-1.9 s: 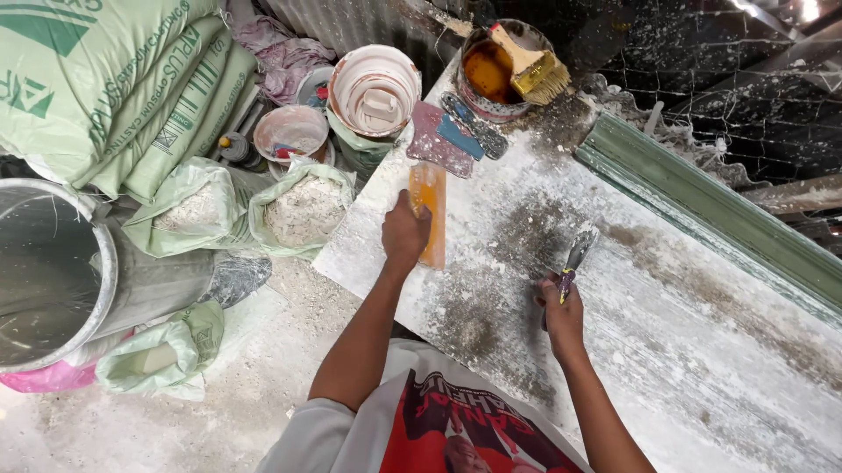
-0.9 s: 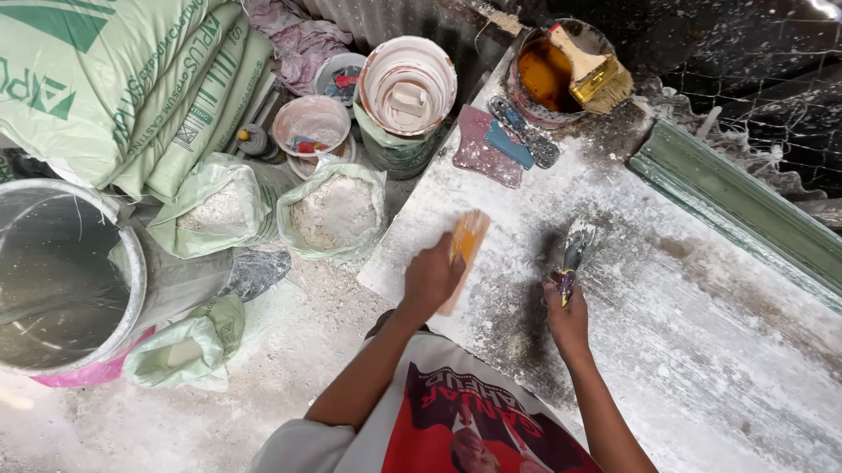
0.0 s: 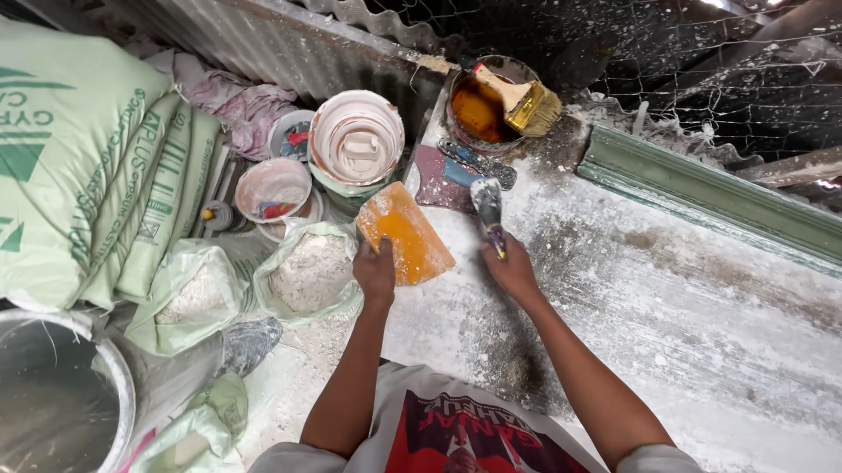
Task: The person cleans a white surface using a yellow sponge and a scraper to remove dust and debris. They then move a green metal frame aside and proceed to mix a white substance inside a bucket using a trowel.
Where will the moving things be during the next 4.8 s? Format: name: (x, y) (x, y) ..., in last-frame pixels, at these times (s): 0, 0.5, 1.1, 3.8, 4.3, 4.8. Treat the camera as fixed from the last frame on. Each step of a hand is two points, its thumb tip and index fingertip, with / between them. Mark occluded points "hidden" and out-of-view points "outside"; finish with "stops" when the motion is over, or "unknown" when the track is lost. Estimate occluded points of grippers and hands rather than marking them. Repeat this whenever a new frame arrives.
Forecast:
orange plastic scraper: (407, 235) (425, 224) (465, 192) hidden (613, 192) (613, 192)
putty knife with purple and yellow handle: (492, 219) (502, 161) (529, 140) outside stops
long olive-green mold: (717, 194) (717, 194) (717, 194) (767, 354) (710, 344) (743, 364)
left hand: (385, 239)/(386, 241) (402, 229)/(404, 235) (435, 194)/(426, 203) unknown
right hand: (484, 244)/(492, 240) (472, 207)/(474, 212) (457, 231)/(467, 224) (774, 377)/(744, 349) (794, 380)/(758, 370) (777, 389)/(753, 387)

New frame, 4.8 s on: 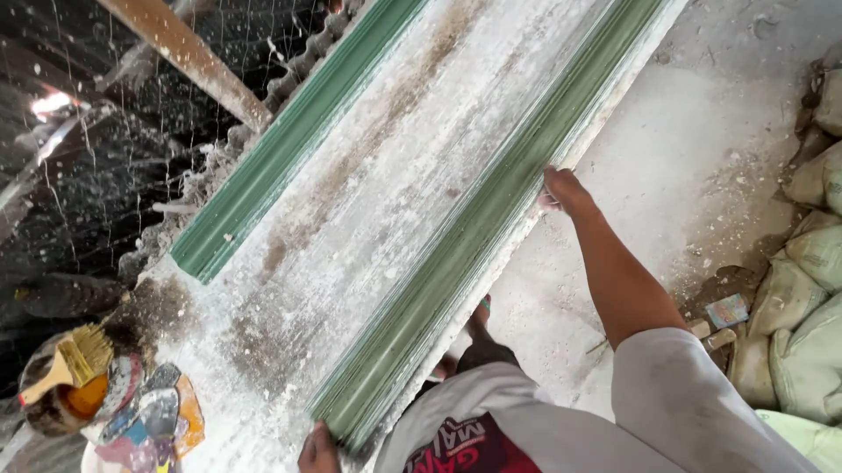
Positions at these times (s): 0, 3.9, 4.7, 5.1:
long olive-green mold: (507, 197) (603, 67) stops
long teal-green mold: (303, 131) (455, 86) (452, 99) (442, 108)
left hand: (319, 431)/(332, 436) (330, 307)/(300, 280) (351, 278)/(311, 249) (356, 276)/(307, 248)
right hand: (547, 168)/(546, 179) (456, 111)/(457, 114) (477, 95)/(472, 98) (474, 96)/(472, 105)

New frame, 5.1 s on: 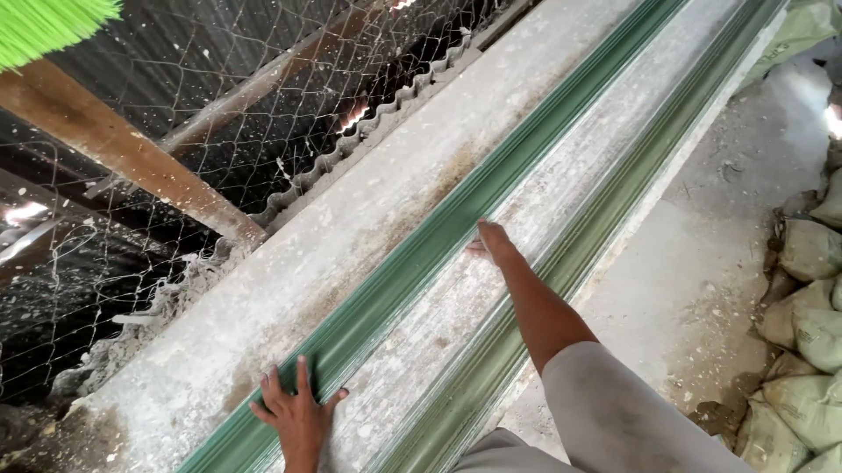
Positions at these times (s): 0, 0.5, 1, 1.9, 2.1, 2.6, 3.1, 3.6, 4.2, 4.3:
long teal-green mold: (450, 223) (455, 236) (438, 270) (425, 290) (409, 328) stops
left hand: (347, 394)/(303, 361) (351, 391)/(308, 358) (256, 457)/(213, 461) outside outside outside outside outside outside outside
right hand: (481, 220)/(478, 226) (495, 226)/(492, 231) (510, 243)/(516, 243) (446, 327)/(447, 312) outside outside outside outside outside outside

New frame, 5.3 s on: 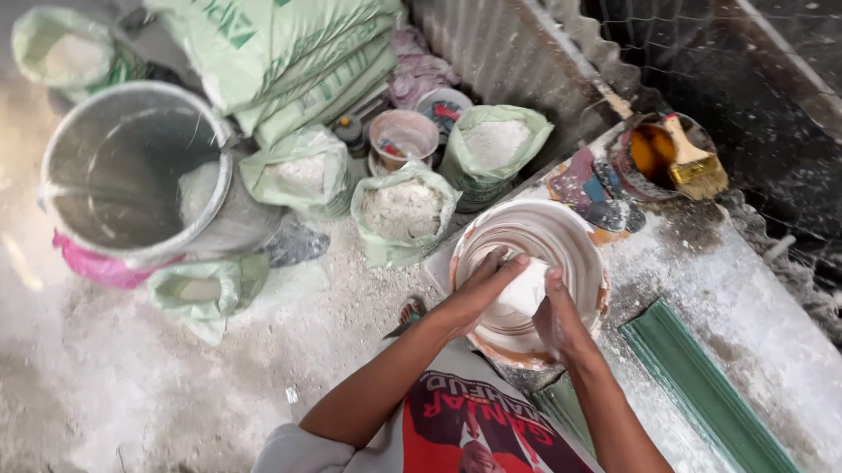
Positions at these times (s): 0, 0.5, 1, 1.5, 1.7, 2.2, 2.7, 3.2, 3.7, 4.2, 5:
putty knife with purple and yellow handle: (595, 214) (595, 214) (595, 214) (608, 206) (591, 212) (573, 175) (474, 243) (496, 305) (478, 278) (471, 278) (484, 268)
white plastic scoop: (522, 286) (521, 266) (515, 279) (488, 290) (490, 290) (523, 270) (516, 248) (511, 247) (502, 243) (510, 238) (512, 237)
left hand: (519, 257)/(506, 248) (546, 263)/(512, 234) (565, 286)/(550, 237) (586, 209)/(586, 198) (561, 217)/(570, 203) (534, 219)/(525, 185) (484, 323)/(456, 278) (497, 339)/(466, 302) (495, 325)/(473, 302) (494, 322)/(463, 294) (485, 314)/(473, 301)
right hand: (559, 265)/(523, 256) (565, 259)/(543, 253) (552, 293)/(570, 240) (539, 300)/(555, 271) (539, 302)/(556, 270) (524, 293)/(545, 254) (512, 296)/(539, 259) (521, 290)/(549, 259) (524, 288)/(547, 258) (526, 285)/(553, 253) (532, 274)/(563, 243)

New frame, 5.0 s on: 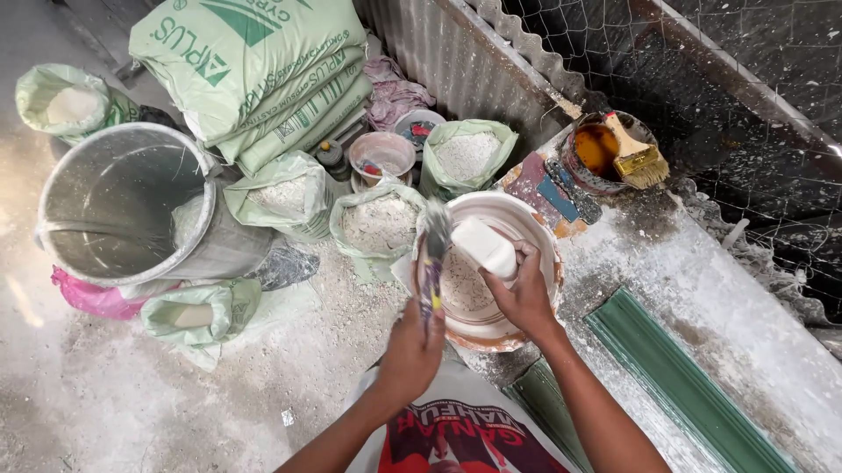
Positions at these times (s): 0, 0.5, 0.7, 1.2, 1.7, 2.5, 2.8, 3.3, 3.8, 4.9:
putty knife with purple and yellow handle: (433, 263) (405, 264) (424, 286) (452, 289) (441, 287) (389, 221) (359, 187) (450, 256) (500, 190) hidden
plaster-coated orange bucket: (489, 271) (489, 271) (489, 271) (489, 271) (489, 271) (489, 271) (489, 271) (489, 271) (489, 271) (466, 263)
white plastic scoop: (484, 247) (483, 250) (485, 249) (493, 253) (488, 251) (489, 248) (484, 247) (500, 242) (609, 247) (576, 240)
left hand: (432, 304)/(423, 294) (437, 332)/(420, 313) (445, 351)/(421, 321) (445, 346)/(425, 317) (423, 319)/(418, 309) (421, 290)/(425, 283) (396, 261)/(397, 256) (415, 285)/(408, 266) (473, 201)/(473, 190) (434, 245)/(414, 212)
right hand: (484, 271)/(510, 240) (480, 272)/(507, 238) (476, 269)/(501, 233) (477, 268)/(518, 227) (486, 270)/(519, 229) (517, 243)/(483, 247) (514, 245)/(514, 226) (502, 268)/(541, 215) (640, 250)/(617, 250) (505, 220)/(509, 193)

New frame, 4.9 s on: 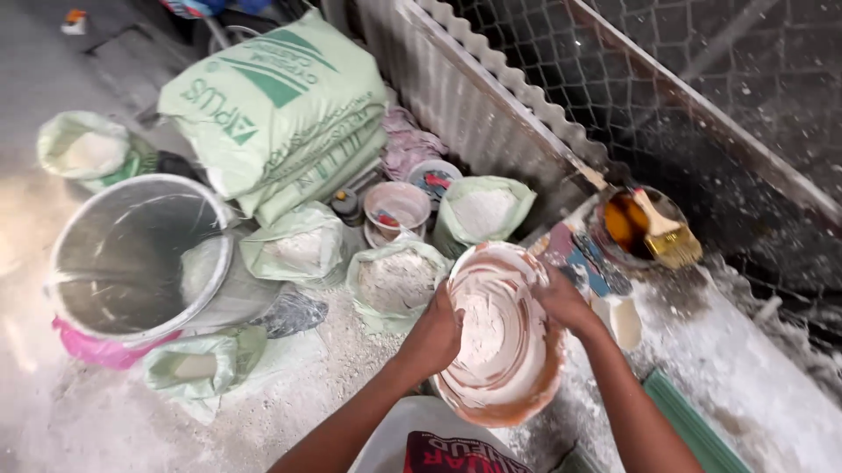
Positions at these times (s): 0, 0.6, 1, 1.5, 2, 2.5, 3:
plaster-coated orange bucket: (497, 334) (494, 325) (498, 325) (491, 315) (478, 319) (476, 320) (479, 313)
left hand: (465, 317)/(443, 280) (438, 237)/(437, 234) (495, 295)/(472, 261) (423, 304)/(415, 273) (415, 329)/(387, 302) (431, 289)/(413, 279) (430, 336)/(414, 305)
right hand: (532, 283)/(535, 255) (552, 316)/(557, 295) (536, 310)/(548, 286) (540, 275)/(536, 255) (513, 286)/(534, 258) (513, 290)/(504, 272) (518, 271)/(508, 249)

